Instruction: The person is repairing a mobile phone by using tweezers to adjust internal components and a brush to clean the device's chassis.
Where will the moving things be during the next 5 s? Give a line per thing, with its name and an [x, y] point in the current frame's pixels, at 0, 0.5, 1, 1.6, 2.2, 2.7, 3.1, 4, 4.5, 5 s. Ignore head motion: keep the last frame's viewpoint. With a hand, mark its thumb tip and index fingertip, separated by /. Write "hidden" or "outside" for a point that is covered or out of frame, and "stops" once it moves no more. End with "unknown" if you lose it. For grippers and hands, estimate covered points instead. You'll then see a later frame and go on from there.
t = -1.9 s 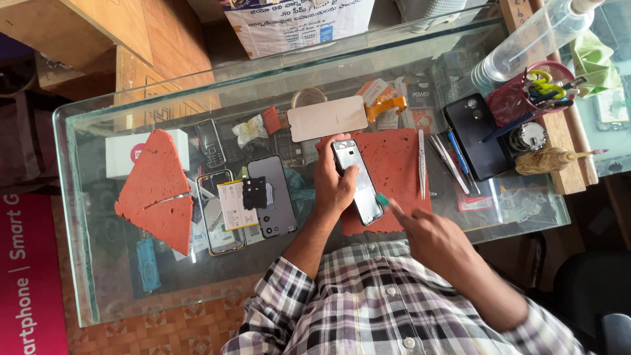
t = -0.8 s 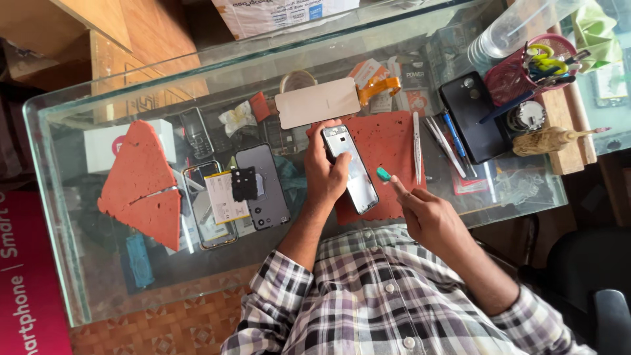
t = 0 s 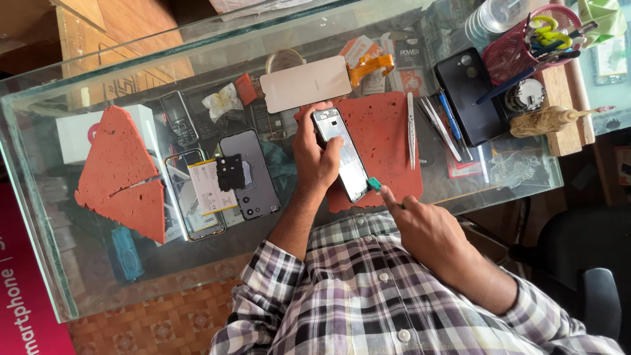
silver phone chassis: [342, 155] [342, 155] [341, 153] [336, 151] [345, 154] [336, 149] [336, 157] [330, 163] stops
green toothbrush: [390, 199] [381, 179] [383, 182] [397, 172] [392, 153] [427, 134] [408, 156] [388, 175] [389, 177] [380, 168]
metal tweezers: [411, 130] [411, 130] [411, 130] [411, 130] [411, 130] [415, 122] [432, 118] stops
left hand: [336, 136]/[324, 104] [335, 138]/[324, 106] [334, 136]/[324, 104] [328, 144]/[307, 110] [335, 152]/[312, 128] [330, 144]/[304, 125] [355, 156]/[319, 144] [343, 162]/[310, 156] [338, 164]/[307, 161] [336, 165]/[308, 161]
right hand: [408, 215]/[384, 181] [402, 201]/[379, 168] [401, 205]/[378, 173] [390, 185]/[391, 172] [390, 162]/[403, 164] [421, 142]/[437, 145] [417, 173]/[411, 140] [392, 195]/[385, 161] [390, 197]/[384, 162] [386, 191]/[379, 153]

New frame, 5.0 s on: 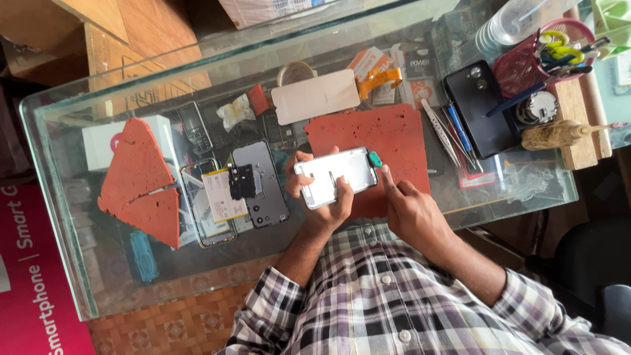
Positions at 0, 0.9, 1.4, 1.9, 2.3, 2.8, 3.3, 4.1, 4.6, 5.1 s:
silver phone chassis: [335, 177] [334, 178] [335, 181] [333, 182] [355, 177] [372, 184] [366, 179] [362, 173] [369, 176] [373, 178]
green toothbrush: [387, 180] [389, 192] [393, 201] [420, 196] [410, 157] [384, 140] [374, 141] stops
left hand: [343, 177]/[315, 174] [342, 176]/[313, 174] [344, 178]/[316, 177] [345, 181]/[311, 179] [321, 236]/[313, 183] [363, 147]/[361, 136] [361, 141]/[353, 140] [354, 136]/[346, 138] [360, 144]/[354, 136] [361, 145]/[355, 139]
right hand: [394, 204]/[386, 166] [398, 216]/[389, 178] [401, 224]/[390, 185] [407, 211]/[414, 170] [398, 160]/[399, 171] [382, 151]/[382, 125] [382, 165]/[377, 126] [379, 157]/[379, 122] [383, 164]/[377, 127] [385, 166]/[378, 127]

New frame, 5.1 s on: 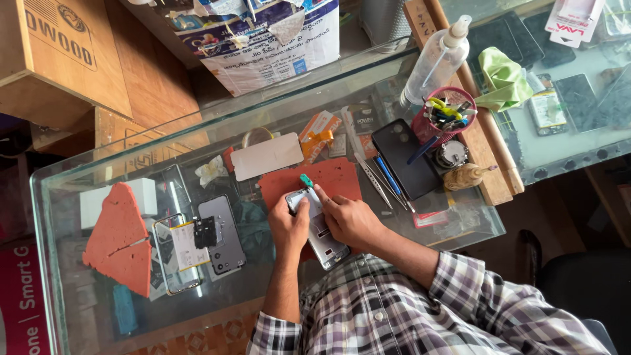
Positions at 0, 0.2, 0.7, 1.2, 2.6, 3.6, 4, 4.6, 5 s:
silver phone chassis: [317, 228] [315, 226] [313, 226] [313, 226] [310, 225] [289, 193] [308, 220] stops
green toothbrush: [318, 194] [314, 193] [310, 193] [309, 197] [347, 268] [329, 249] [314, 223] [317, 234] [307, 205]
left hand: [305, 198]/[302, 193] [302, 197]/[301, 194] [300, 196]/[298, 192] [300, 196]/[298, 191] [297, 200]/[296, 194] [272, 214]/[256, 208] [317, 232]/[299, 221] [315, 231]/[298, 218] [314, 230]/[295, 213]
right hand: [327, 216]/[316, 183] [326, 215]/[316, 183] [326, 218]/[319, 186] [330, 218]/[322, 186] [370, 301]/[361, 257] [360, 264]/[350, 230] [335, 225]/[329, 195] [343, 243]/[333, 212] [331, 215]/[322, 186]

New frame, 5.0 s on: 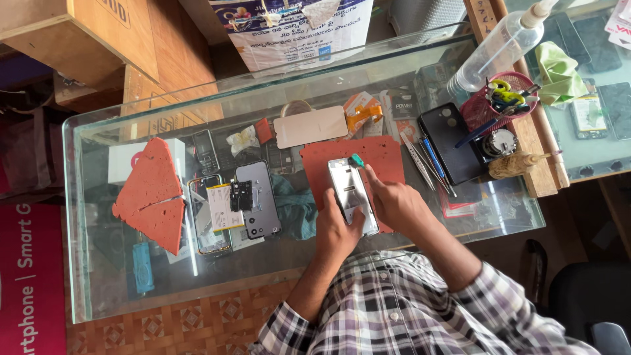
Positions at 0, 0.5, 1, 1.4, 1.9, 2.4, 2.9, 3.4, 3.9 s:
green toothbrush: [371, 176] [427, 194] [370, 188] stops
metal tweezers: [418, 162] [418, 162] [415, 158] [405, 161] [384, 187] [374, 181] [374, 183] [370, 183] [376, 200]
left hand: [359, 208]/[340, 190] [359, 206]/[347, 197] [353, 196]/[338, 181] [347, 194]/[326, 163] stops
right hand: [375, 196]/[369, 166] [435, 221]/[424, 189] [419, 171]/[424, 170] [399, 172]/[404, 156] [365, 186]/[368, 178] [357, 174]/[360, 170] [357, 175]/[359, 171] [355, 179]/[359, 173] [360, 194]/[363, 188]

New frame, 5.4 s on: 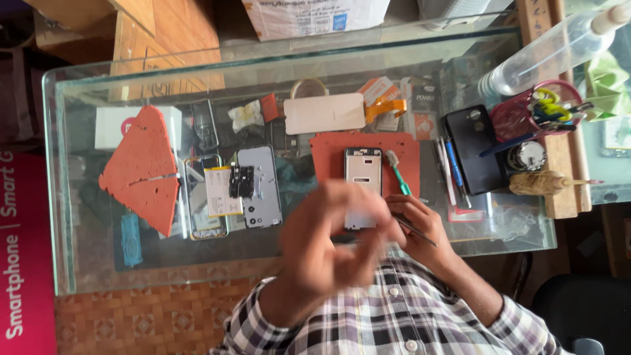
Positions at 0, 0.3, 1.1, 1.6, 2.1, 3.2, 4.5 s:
metal tweezers: [414, 231] [404, 226] [399, 222] [397, 225] [412, 216] [409, 181] [399, 180]
left hand: [389, 230]/[372, 211] outside/[438, 333] outside/[531, 314] [495, 347]/[504, 298] [363, 206]/[362, 177] [366, 181]/[363, 169] [363, 187]/[352, 138]
right hand: [385, 218]/[385, 207] [384, 219]/[382, 209] [378, 214]/[378, 206] [377, 215]/[376, 208] [392, 207]/[393, 198] [388, 175]/[389, 164] [382, 169]/[387, 162]

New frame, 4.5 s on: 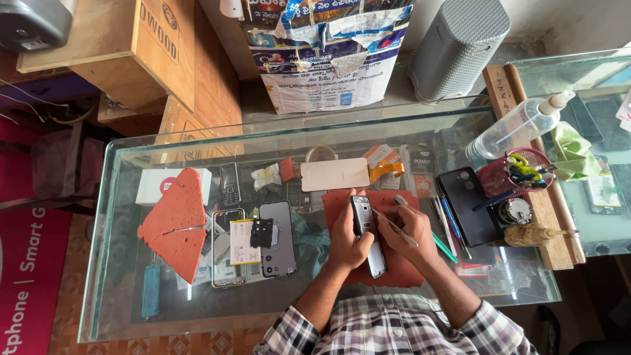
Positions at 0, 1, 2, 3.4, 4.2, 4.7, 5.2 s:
silver phone chassis: [369, 237] [368, 237] [369, 237] [368, 236] [356, 239] [354, 242] [357, 245]
metal tweezers: [396, 228] [394, 231] [392, 227] [402, 247] [415, 268] stops
left hand: [363, 234]/[352, 191] [361, 234]/[352, 190] [363, 233]/[355, 190] [364, 229]/[355, 189] [359, 240]/[337, 227] [360, 243]/[333, 232] [365, 249]/[342, 238]
right hand: [380, 218]/[385, 212] [378, 218]/[380, 212] [373, 218]/[374, 206] [383, 237]/[395, 241] [394, 252]/[397, 253] [393, 254]/[396, 252] [393, 259]/[399, 258]

